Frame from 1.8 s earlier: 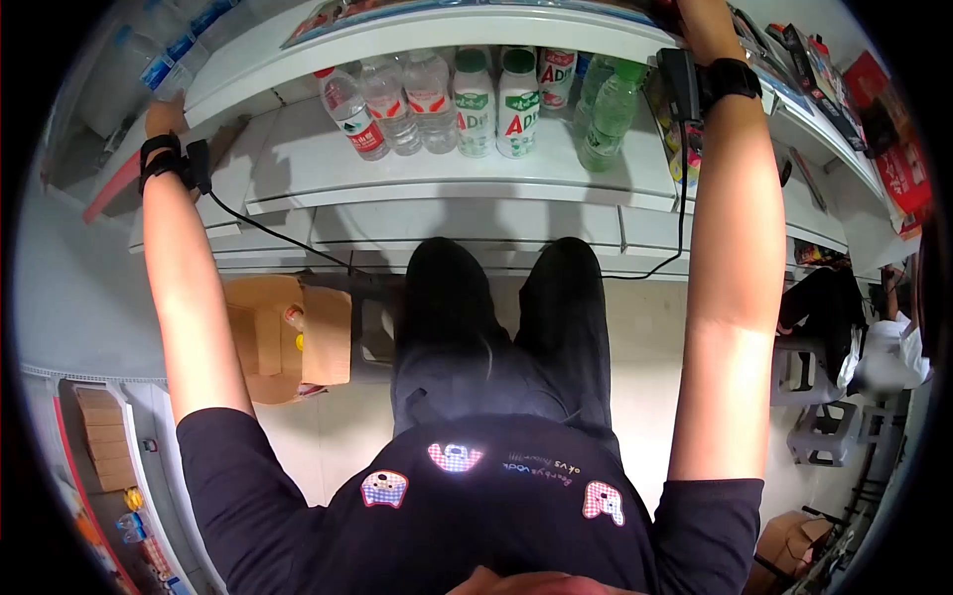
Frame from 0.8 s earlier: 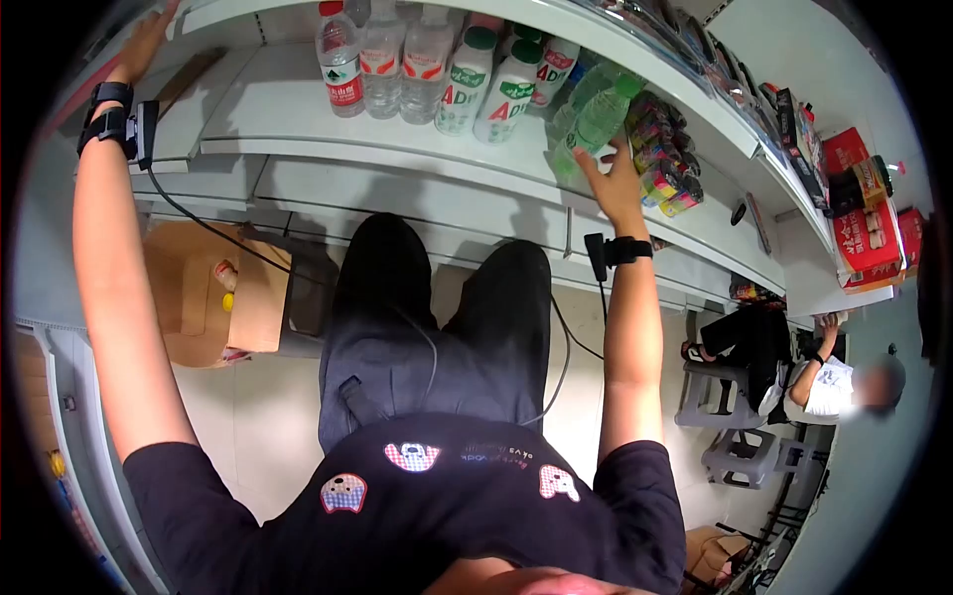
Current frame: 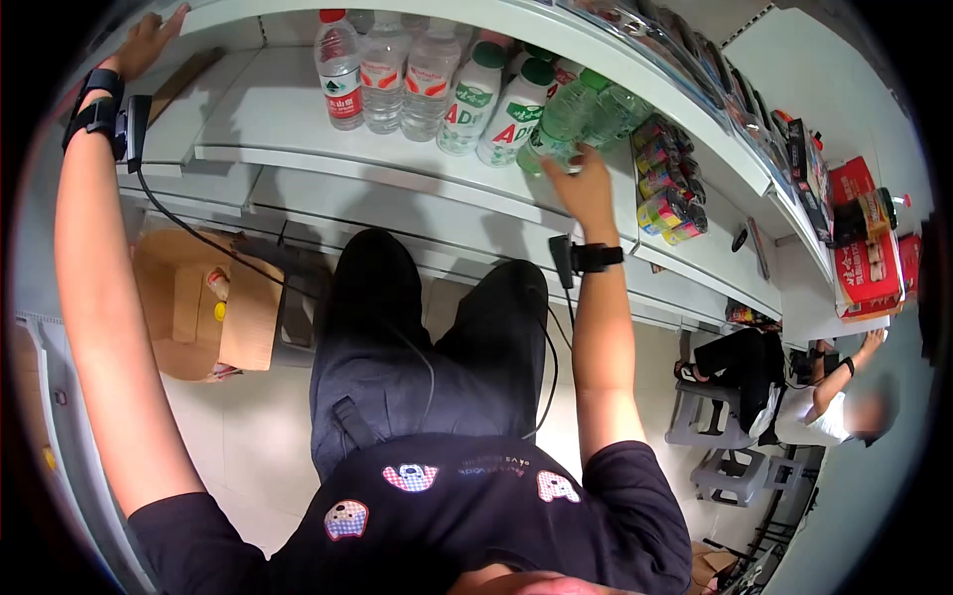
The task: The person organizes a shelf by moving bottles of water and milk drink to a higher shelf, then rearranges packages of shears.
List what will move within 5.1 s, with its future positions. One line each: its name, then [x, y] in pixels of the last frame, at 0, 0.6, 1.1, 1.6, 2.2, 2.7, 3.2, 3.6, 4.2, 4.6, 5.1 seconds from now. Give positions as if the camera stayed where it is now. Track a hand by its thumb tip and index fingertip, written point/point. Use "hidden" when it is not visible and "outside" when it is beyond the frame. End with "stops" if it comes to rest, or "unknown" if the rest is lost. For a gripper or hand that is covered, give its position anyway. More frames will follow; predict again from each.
blue-label water bottle: [608, 106] [608, 106] [608, 106] [608, 106] [614, 108] [620, 136] [645, 198] [714, 206] hidden hidden hidden
left hand: [152, 32]/[170, 0] [179, 21]/[160, 12] [174, 18]/[156, 15] [172, 23]/[157, 16] [174, 25]/[155, 18] [177, 26]/[174, 7] [154, 25]/outside [161, 39]/[187, 7] outside outside unknown
right hand: [544, 155]/[582, 140] [575, 139]/[604, 124] [570, 134]/[580, 116] [626, 100]/[628, 90] [625, 74]/[636, 57] [621, 139]/[634, 122] [650, 172]/[669, 164] [749, 101]/[755, 112] unknown

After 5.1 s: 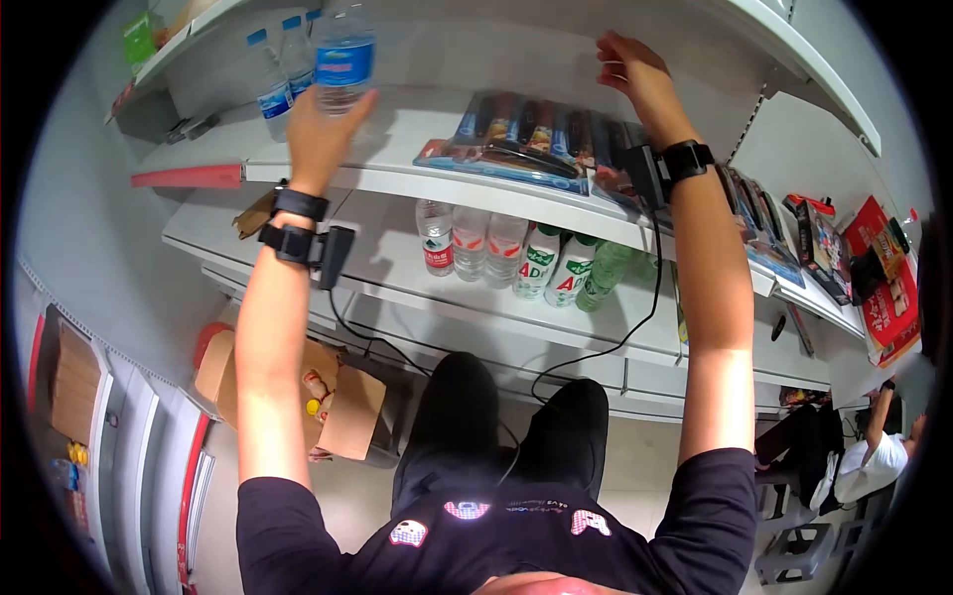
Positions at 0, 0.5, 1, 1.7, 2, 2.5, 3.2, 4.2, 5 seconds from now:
blue-label water bottle: [344, 57] [245, 105] [247, 109] [381, 46] [378, 44] [377, 44] [378, 46] stops
left hand: [376, 93]/[346, 91] [270, 124]/[259, 121] [275, 122]/[260, 123] [399, 81]/[370, 61] [400, 70]/[369, 56] [398, 73]/[371, 80] [385, 74]/[375, 80] [377, 57]/[378, 63] [451, 249]/[419, 228]
right hand: [613, 30]/[600, 39] [630, 53]/[601, 67] [623, 57]/[603, 79] [620, 61]/[600, 77] [614, 64]/[597, 81] [612, 68]/[592, 85] [601, 78]/[586, 95] [610, 68]/[602, 87] [643, 64]/[637, 78]

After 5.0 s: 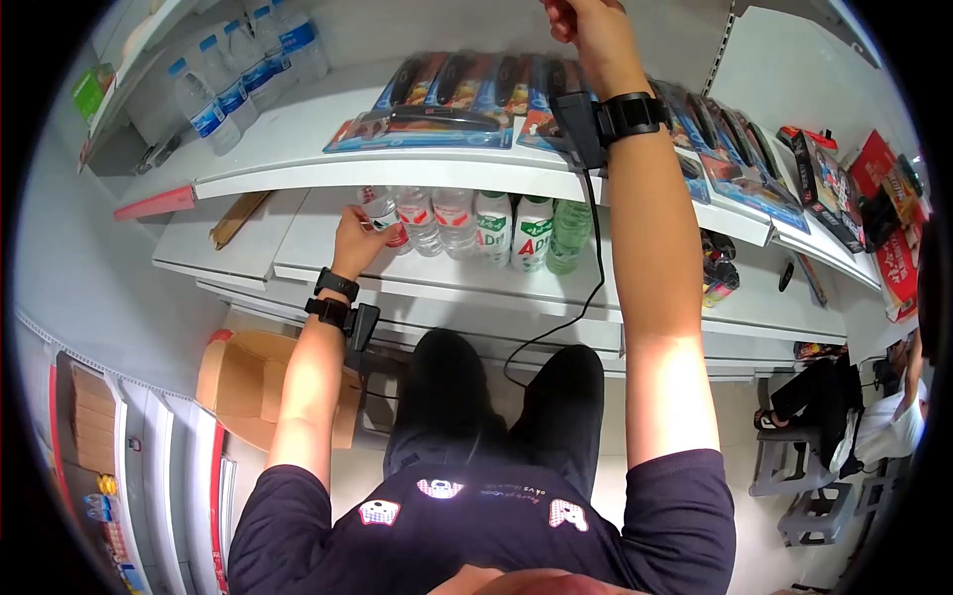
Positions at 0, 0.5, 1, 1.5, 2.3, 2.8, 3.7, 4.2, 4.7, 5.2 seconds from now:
red-capped water bottle: [383, 217] [354, 238] [196, 148] [281, 46] [277, 52] [275, 53] [274, 57] [273, 57] [275, 65] [275, 65]
left hand: [399, 227]/[367, 210] [377, 253]/[354, 235] [229, 158]/[201, 129] [302, 49]/[274, 48] [286, 50]/[265, 60] [283, 53]/[256, 55] [298, 88]/[273, 78] [301, 91]/[276, 84] [307, 77]/[289, 88] [388, 264]/[390, 262]
right hand: outside/[547, 1] outside/[544, 4] outside/[546, 6] outside/[527, 3] outside/[523, 7] outside/[529, 17] [519, 0]/[522, 22] stops

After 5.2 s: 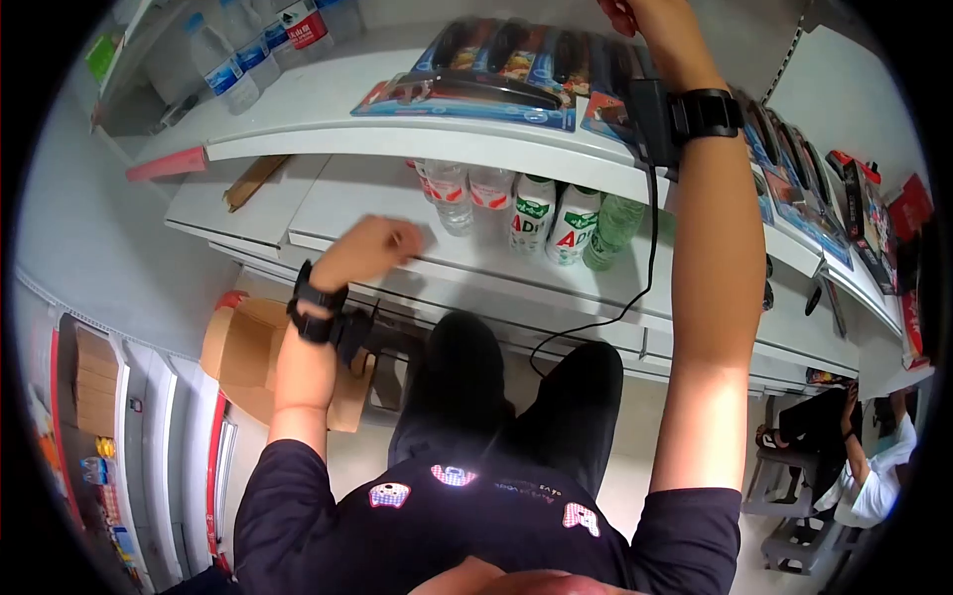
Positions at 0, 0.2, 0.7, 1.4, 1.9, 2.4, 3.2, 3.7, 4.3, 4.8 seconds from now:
red-capped water bottle: [421, 177] [421, 177] [413, 178] [303, 226] [278, 25] [282, 27] [279, 31] [279, 27] stops
left hand: [415, 244]/[417, 242] [416, 166]/[417, 161] [428, 169]/[414, 156] [325, 263]/[309, 210] [275, 13]/[266, 14] [296, 24]/[277, 21] [292, 40]/[256, 44] [292, 39]/[259, 51] [286, 33]/[259, 59] [418, 205]/[405, 218]
right hand: outside outside outside outside outside outside outside/[589, 0] outside/[580, 3] stops

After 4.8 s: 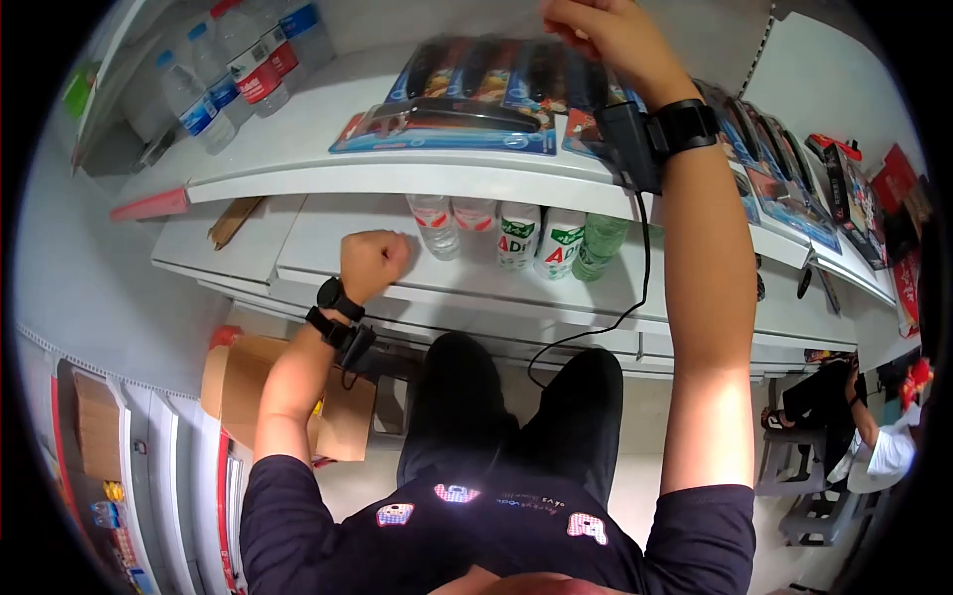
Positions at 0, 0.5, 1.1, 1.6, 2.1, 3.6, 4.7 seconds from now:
red-capped water bottle: hidden hidden [347, 310] [195, 98] [218, 85] [215, 76] [215, 76]
left hand: [404, 235]/[393, 248] [398, 185]/[396, 168] [352, 345]/[346, 305] [228, 127]/[211, 120] [248, 93]/[222, 106] [396, 282]/[387, 282] [386, 162]/[383, 143]
right hand: [554, 4]/[553, 25] [547, 7]/[548, 29] outside/[545, 7] outside/[553, 16] [550, 0]/[547, 16] [556, 1]/[556, 22] outside/[560, 21]

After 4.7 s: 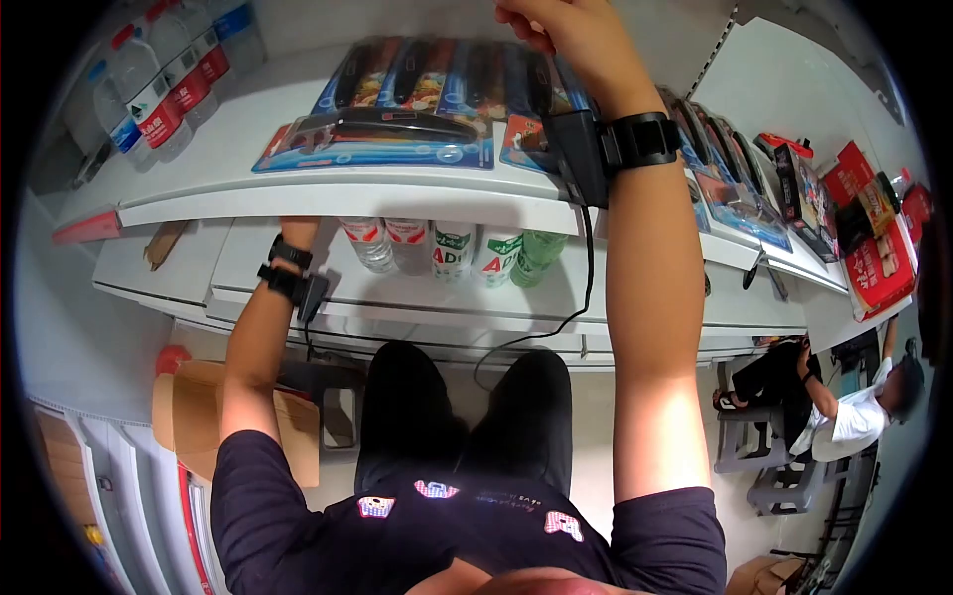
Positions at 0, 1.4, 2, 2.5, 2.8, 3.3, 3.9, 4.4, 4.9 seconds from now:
red-capped water bottle: hidden [246, 39] [247, 27] [248, 17] outside [256, 4] outside stops
left hand: [315, 174]/[312, 153] outside [281, 48]/[252, 26] [280, 48]/[244, 52] [292, 26]/[272, 52] [277, 36]/[254, 40] outside [318, 326]/[329, 311] [269, 140]/[296, 119]
right hand: outside/[507, 21] outside/[499, 10] [492, 4]/[496, 25] [488, 12]/[489, 27] [486, 16]/[490, 33] [481, 22]/[481, 38] [481, 14]/[491, 36] [496, 1]/[500, 20] outside/[500, 17]

